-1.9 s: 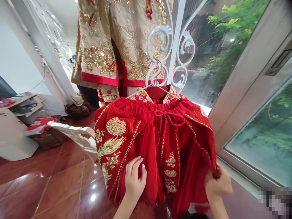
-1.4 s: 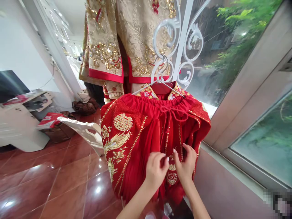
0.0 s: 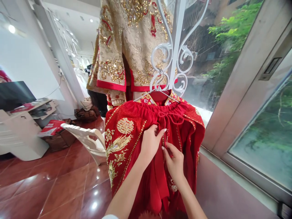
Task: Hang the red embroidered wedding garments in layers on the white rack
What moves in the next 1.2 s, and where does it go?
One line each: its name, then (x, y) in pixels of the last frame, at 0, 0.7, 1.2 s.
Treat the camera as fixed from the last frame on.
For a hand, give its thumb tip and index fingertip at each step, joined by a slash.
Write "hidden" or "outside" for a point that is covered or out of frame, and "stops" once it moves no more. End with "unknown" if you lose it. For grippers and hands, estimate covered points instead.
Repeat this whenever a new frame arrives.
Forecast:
red embroidered drawstring skirt: (153, 155) (154, 149) (154, 152)
left hand: (165, 128)/(161, 130) (156, 123)/(155, 132) (152, 134)/(149, 130)
right hand: (165, 148)/(162, 145) (165, 138)/(166, 136) (158, 150)/(157, 146)

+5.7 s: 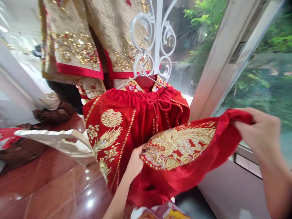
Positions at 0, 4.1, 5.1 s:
red embroidered jacket: (182, 155) (20, 189) (80, 178)
red embroidered drawstring skirt: (135, 134) (163, 127) (158, 130)
left hand: (149, 154)/(153, 142) outside (94, 114)/(85, 110)
right hand: (234, 120)/(229, 113) (121, 132)/(80, 125) (123, 138)/(118, 144)

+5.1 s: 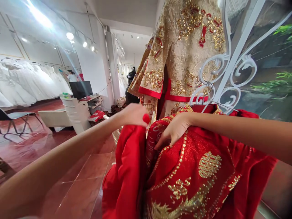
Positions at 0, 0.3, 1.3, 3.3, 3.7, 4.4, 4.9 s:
red embroidered jacket: (127, 170) (128, 173) (135, 169) (134, 167) (131, 175) (138, 184) (144, 191)
red embroidered drawstring skirt: (205, 170) (205, 169) (211, 172) (195, 182) (197, 194) (220, 200) (199, 180)
left hand: (149, 125)/(144, 120) (154, 122)/(149, 129) (161, 87)/(144, 103) (148, 141)/(149, 128) (150, 137)/(150, 139) unknown
right hand: (171, 161)/(161, 162) (162, 158)/(147, 154) (166, 161)/(153, 158) (165, 126)/(164, 131) (163, 131)/(170, 132) (179, 125)/(202, 127) (178, 115)/(170, 109)

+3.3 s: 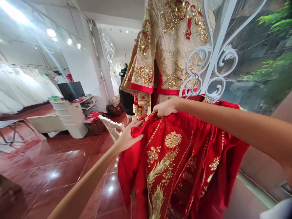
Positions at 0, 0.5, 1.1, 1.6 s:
red embroidered jacket: (130, 158) (127, 165) (134, 171) (140, 177)
red embroidered drawstring skirt: (185, 164) (186, 173) (200, 171) (188, 162)
left hand: (142, 134)/(143, 122) (144, 130)/(144, 132) unknown
right hand: (157, 119)/(156, 123) (155, 123)/(162, 123) (166, 115)/(186, 114) (168, 107)/(161, 102)

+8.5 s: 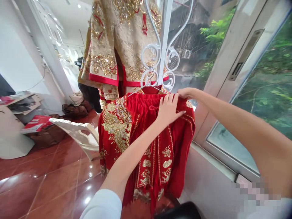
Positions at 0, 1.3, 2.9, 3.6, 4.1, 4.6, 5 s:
red embroidered jacket: (121, 125) (122, 131) (137, 133) (141, 138) (142, 143) (145, 139) (147, 140)
left hand: (184, 111)/(180, 95) (176, 115)/(173, 97) (168, 91)/(162, 98) (108, 101)/(107, 98) (124, 106)/(115, 96) (127, 149)/(128, 152) (157, 143)/(156, 144)
right hand: (175, 97)/(174, 98) (191, 108)/(188, 110) (184, 121)/(181, 123) (182, 107)/(180, 104) (184, 112)/(178, 117) (162, 145)/(159, 148) (162, 139)/(157, 134)

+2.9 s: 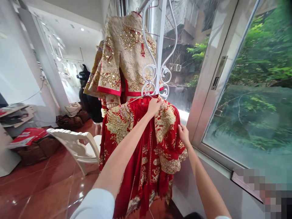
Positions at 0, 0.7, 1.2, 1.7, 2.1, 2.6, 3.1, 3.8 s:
red embroidered jacket: (139, 137) (144, 141) (145, 144) (146, 142) (149, 142) (149, 143) (149, 143) (147, 138)
left hand: (164, 99)/(160, 105) (115, 109)/(113, 107) (129, 113)/(122, 105) (131, 152)/(132, 154) (158, 144)/(157, 145) (155, 150)/(153, 158) (167, 150)/(165, 153) (135, 152)/(133, 151)
right hand: (179, 124)/(177, 126) (177, 112)/(175, 110) (179, 117)/(174, 122) (162, 147)/(160, 150) (162, 140)/(157, 136) (151, 118)/(148, 115) unknown

